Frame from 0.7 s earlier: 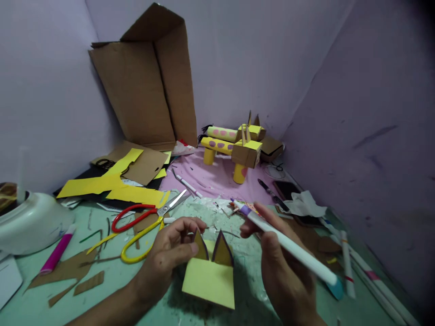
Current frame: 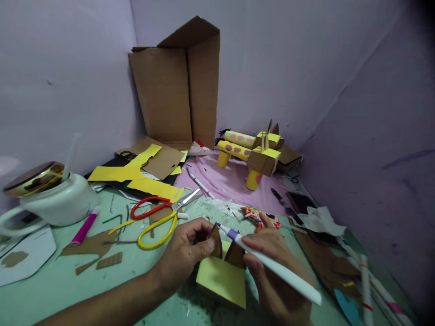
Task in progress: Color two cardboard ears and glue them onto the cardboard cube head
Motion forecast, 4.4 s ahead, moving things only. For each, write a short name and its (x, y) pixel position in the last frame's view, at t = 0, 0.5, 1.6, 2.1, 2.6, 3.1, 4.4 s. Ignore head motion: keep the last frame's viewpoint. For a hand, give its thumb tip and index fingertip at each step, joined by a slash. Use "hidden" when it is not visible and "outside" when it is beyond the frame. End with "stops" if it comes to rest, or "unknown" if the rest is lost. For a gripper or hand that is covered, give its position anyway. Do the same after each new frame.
white marker with purple band: (269, 264) (271, 264) (271, 265) (273, 268) (269, 264) (269, 262) (277, 273)
right hand: (246, 256)/(240, 247) (247, 258)/(242, 250) (247, 258)/(241, 253) (248, 258)/(243, 260) (246, 253)/(242, 249) (245, 249)/(241, 245) (250, 261)/(245, 264)

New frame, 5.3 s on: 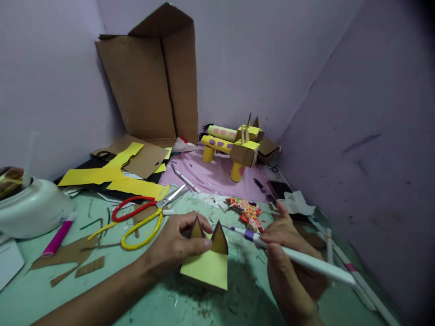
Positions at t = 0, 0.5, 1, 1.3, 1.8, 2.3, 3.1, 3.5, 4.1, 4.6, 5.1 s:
cardboard cube head with yellow top and pointed ears: (206, 264) (208, 265) (208, 265) (207, 265) (207, 265) (207, 265) (209, 258) (209, 254) (210, 256) (206, 238) (207, 244)
white marker with purple band: (292, 255) (282, 258) (279, 255) (280, 253) (277, 254) (279, 257) (295, 229) (296, 228) (284, 238) (281, 236) (308, 236)
left hand: (212, 244)/(209, 233) (217, 244)/(212, 242) (217, 243)/(214, 243) (217, 242)/(215, 245) (216, 242)/(213, 241) (217, 242)/(212, 241) (210, 282)/(214, 226) (210, 274)/(211, 222) (211, 281)/(213, 221) (206, 258)/(195, 204) (154, 211)/(161, 199)
right hand: (274, 243)/(263, 247) (253, 248)/(246, 250) (250, 245)/(245, 246) (253, 244)/(248, 243) (249, 244)/(246, 242) (250, 245)/(246, 248) (274, 214)/(265, 206) (282, 217)/(264, 215) (264, 229)/(257, 229) (257, 225)/(255, 211) (287, 218)/(290, 209)

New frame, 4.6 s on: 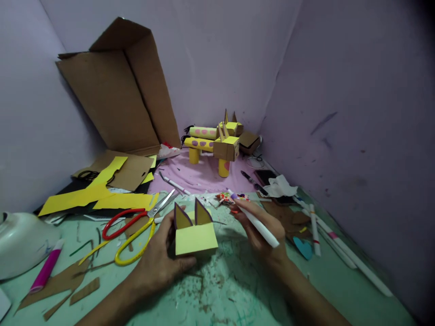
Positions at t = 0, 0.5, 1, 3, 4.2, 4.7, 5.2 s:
white marker with purple band: (254, 220) (282, 214) (267, 225) (322, 218) (321, 237) stops
left hand: (196, 257)/(183, 207) (139, 223)/(146, 209) (155, 220)/(158, 214) (153, 231)/(155, 221) (193, 259)/(192, 219) (183, 228)/(183, 215) (184, 226)/(185, 235)
right hand: (239, 215)/(235, 203) (265, 202)/(268, 194) (264, 220)/(248, 215) (332, 256)/(306, 227) (208, 221)/(208, 226) (208, 224)/(204, 219) (213, 223)/(210, 225)

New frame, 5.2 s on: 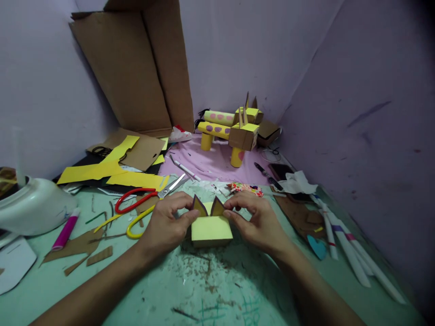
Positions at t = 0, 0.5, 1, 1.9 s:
cardboard cube head with yellow top and pointed ears: (211, 227) (211, 227) (211, 226) (209, 218)
left hand: (197, 210)/(198, 219) (196, 210)/(195, 221) (198, 209)/(195, 222) (200, 226)/(203, 194)
right hand: (227, 210)/(224, 212) (227, 208)/(224, 213) (226, 209)/(225, 214) (222, 226)/(215, 191)

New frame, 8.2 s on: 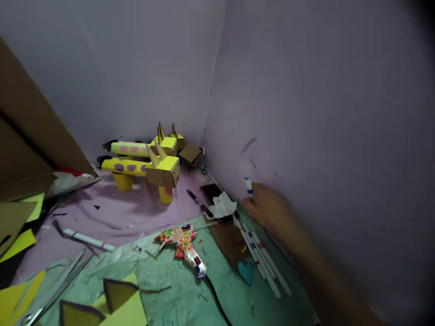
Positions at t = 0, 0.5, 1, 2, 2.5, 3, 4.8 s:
cardboard cube head with yellow top and pointed ears: (116, 312) (117, 317) (119, 323) outside outside outside (128, 317)
white marker with blue band: (249, 189) (239, 190) (266, 231) (198, 292) outside outside (156, 294)
crumpled white tissue: (222, 206) (227, 200) (249, 253) (253, 244) stops
right hand: (250, 199)/(249, 199) (240, 203)/(237, 199) (242, 245)/(242, 230) (184, 284)/(173, 270) outside outside outside/(151, 267)

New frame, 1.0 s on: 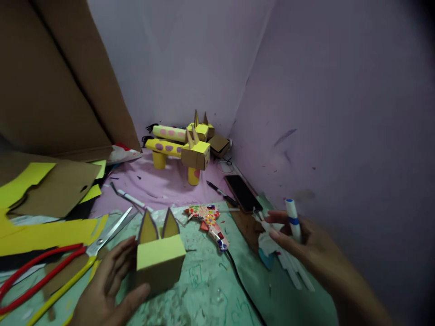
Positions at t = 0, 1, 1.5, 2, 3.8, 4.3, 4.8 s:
cardboard cube head with yellow top and pointed ears: (160, 259) (152, 273) (146, 259) (146, 259) (174, 250) (191, 263) (173, 247)
white marker with blue band: (294, 220) (227, 250) outside outside (191, 245) (207, 244) (209, 239)
left hand: (144, 271)/(130, 240) (135, 282)/(131, 246) outside outside unknown
right hand: (267, 228)/(266, 217) (215, 241)/(206, 229) outside outside (182, 275)/(187, 224) (202, 280)/(199, 222) (206, 272)/(202, 217)

